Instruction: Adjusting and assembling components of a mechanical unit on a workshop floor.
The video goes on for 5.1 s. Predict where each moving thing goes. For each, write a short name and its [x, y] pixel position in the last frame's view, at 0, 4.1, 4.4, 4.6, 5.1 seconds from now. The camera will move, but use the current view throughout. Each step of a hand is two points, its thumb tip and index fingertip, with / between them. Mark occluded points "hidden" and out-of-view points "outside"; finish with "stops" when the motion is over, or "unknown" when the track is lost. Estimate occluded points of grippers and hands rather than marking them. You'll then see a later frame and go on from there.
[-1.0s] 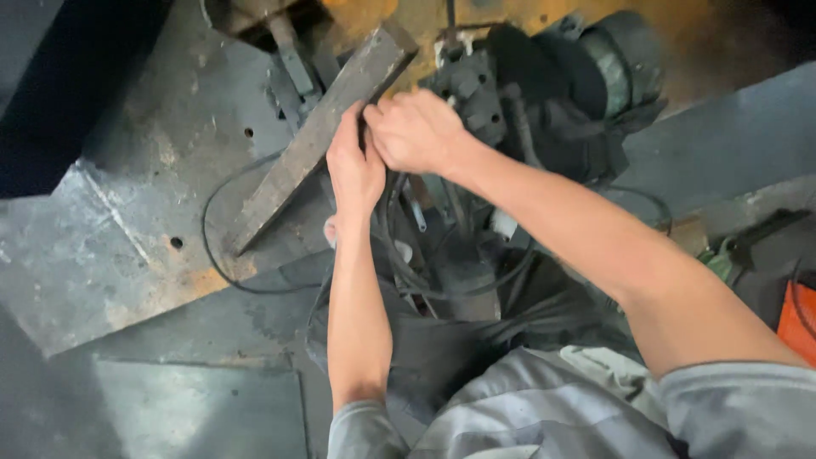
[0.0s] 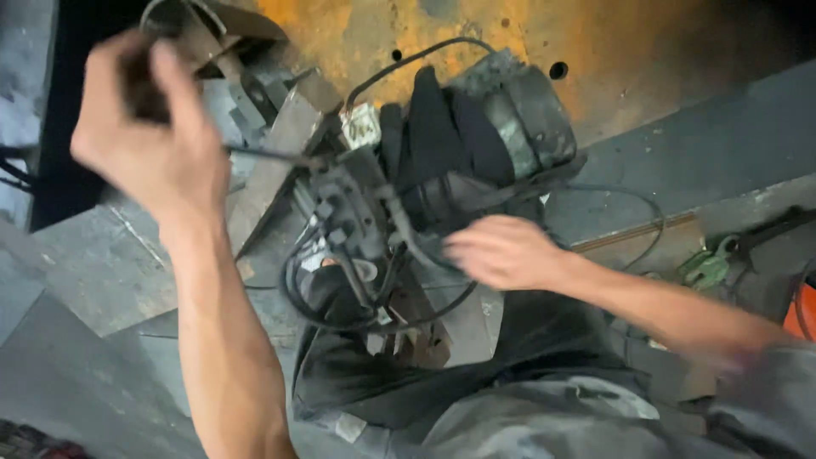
thin metal control lever with ball knob: [236, 150] [195, 141] stops
left hand: [156, 54]/[155, 40] outside outside outside [314, 385]/[311, 368]

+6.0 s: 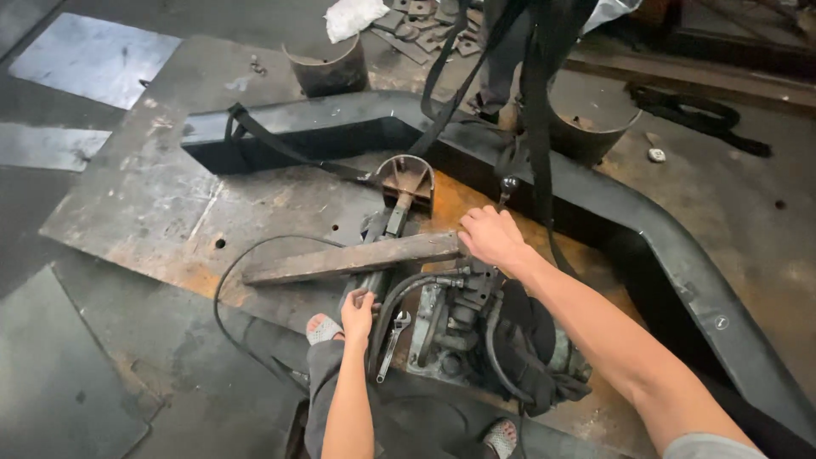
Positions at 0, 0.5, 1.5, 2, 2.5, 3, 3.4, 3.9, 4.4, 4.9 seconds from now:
thin metal control lever with ball knob: [502, 203] [503, 225] [527, 210] [569, 222] [578, 226] [581, 215] [583, 217] [564, 218] [532, 230] [543, 231]
left hand: [372, 297]/[366, 294] [379, 286]/[372, 281] [382, 290]/[374, 281] [402, 301]/[392, 295] [411, 289]/[405, 281] [426, 281]/[418, 272] [432, 281]/[422, 269] [425, 285]/[415, 270] [411, 297]/[402, 286] [414, 291]/[405, 281]
right hand: [461, 236]/[468, 228] [484, 195]/[491, 195] [507, 181]/[521, 179] [546, 185]/[557, 179] [554, 186]/[564, 177] [542, 178]/[556, 172] [547, 174]/[559, 168] [538, 174]/[551, 171] [518, 183]/[527, 187] [524, 183]/[534, 186]

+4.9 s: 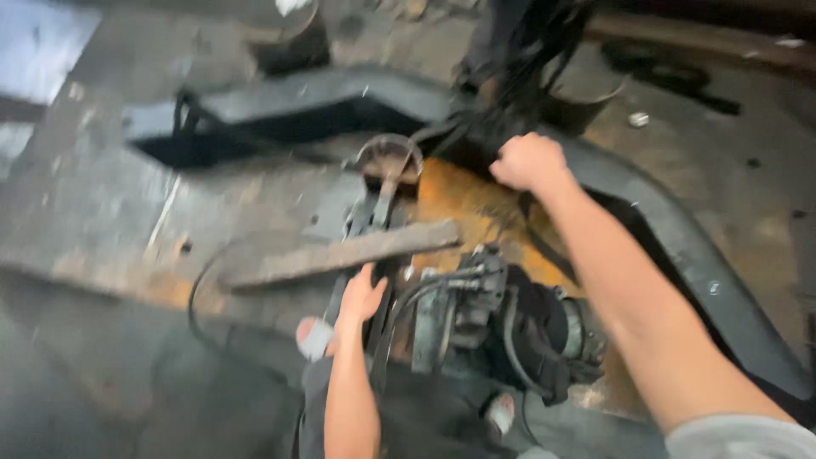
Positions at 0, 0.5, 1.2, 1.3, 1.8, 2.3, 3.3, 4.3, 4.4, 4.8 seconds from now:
thin metal control lever with ball knob: [516, 209] [541, 209] [548, 207] stops
left hand: [383, 283]/[372, 270] [398, 283]/[388, 265] stops
right hand: [502, 167]/[511, 168] [527, 169]/[537, 159] [539, 165]/[549, 160] [539, 163]/[548, 157] [543, 156]/[560, 153] stops

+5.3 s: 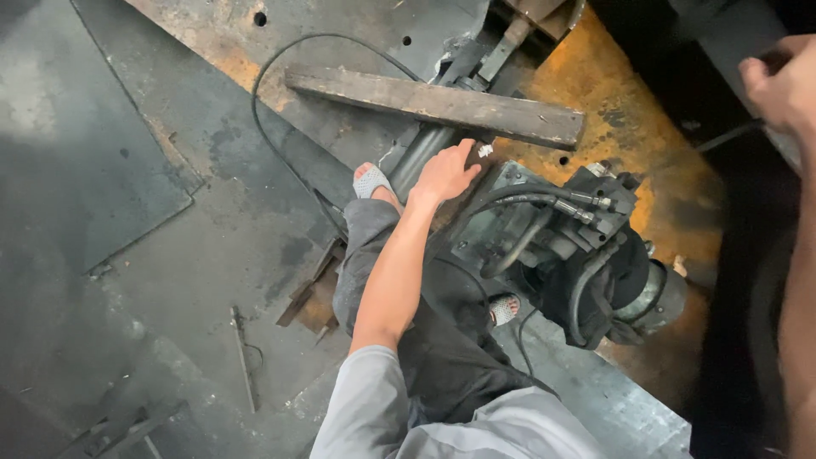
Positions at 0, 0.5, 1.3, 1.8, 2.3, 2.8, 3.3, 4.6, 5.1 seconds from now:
thin metal control lever with ball knob: [723, 138] [725, 137] [729, 137] [730, 135] [726, 136] [718, 137] [717, 140] [687, 144] [674, 145]
right hand: [755, 59]/[779, 54] [756, 60]/[769, 75] [762, 58]/[773, 66] [763, 53]/[782, 56] [756, 60]/[764, 69] [742, 66]/[765, 57] [743, 69]/[752, 63] [721, 70]/[734, 59] [716, 63]/[750, 75]

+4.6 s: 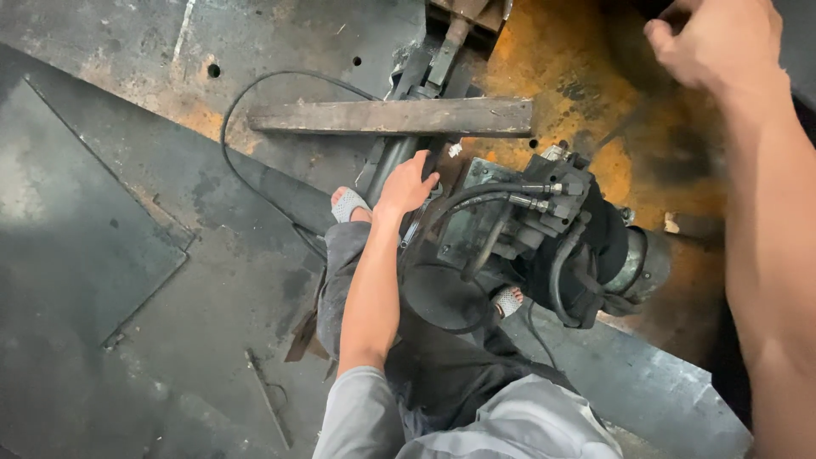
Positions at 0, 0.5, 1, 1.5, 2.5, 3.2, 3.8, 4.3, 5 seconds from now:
thin metal control lever with ball knob: [644, 108] [634, 111] [643, 105] [654, 98] [608, 98] [676, 93] [710, 92] [710, 78] [688, 83]
left hand: [432, 178]/[423, 152] [435, 179]/[426, 154] [437, 176]/[428, 149] [434, 174]/[425, 149] [418, 172]/[410, 151] [444, 157]/[432, 144] [454, 166]/[445, 147] [452, 162]/[442, 144] [450, 161]/[441, 140]
right hand: [661, 28]/[673, 14] [657, 22]/[695, 26] unknown

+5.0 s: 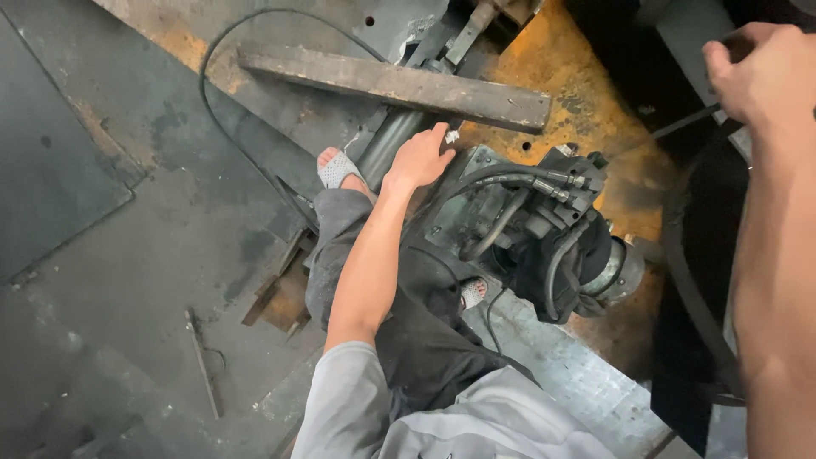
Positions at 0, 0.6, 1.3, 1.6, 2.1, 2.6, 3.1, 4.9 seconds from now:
thin metal control lever with ball knob: [676, 125] [647, 109] [632, 107] [633, 109] [636, 104] [641, 101] [647, 105] hidden
left hand: [448, 154]/[441, 131] [431, 150]/[424, 122] [426, 152]/[418, 131] [427, 156]/[419, 134] [432, 153]/[423, 131] [436, 149]/[428, 127] [434, 151]/[428, 123] [454, 146]/[450, 121]
right hand: [717, 47]/[734, 51] [681, 36]/[702, 35] [656, 33]/[658, 38] [658, 36]/[656, 43] [664, 29]/[660, 44] [667, 23]/[666, 37] [683, 27]/[696, 25] unknown

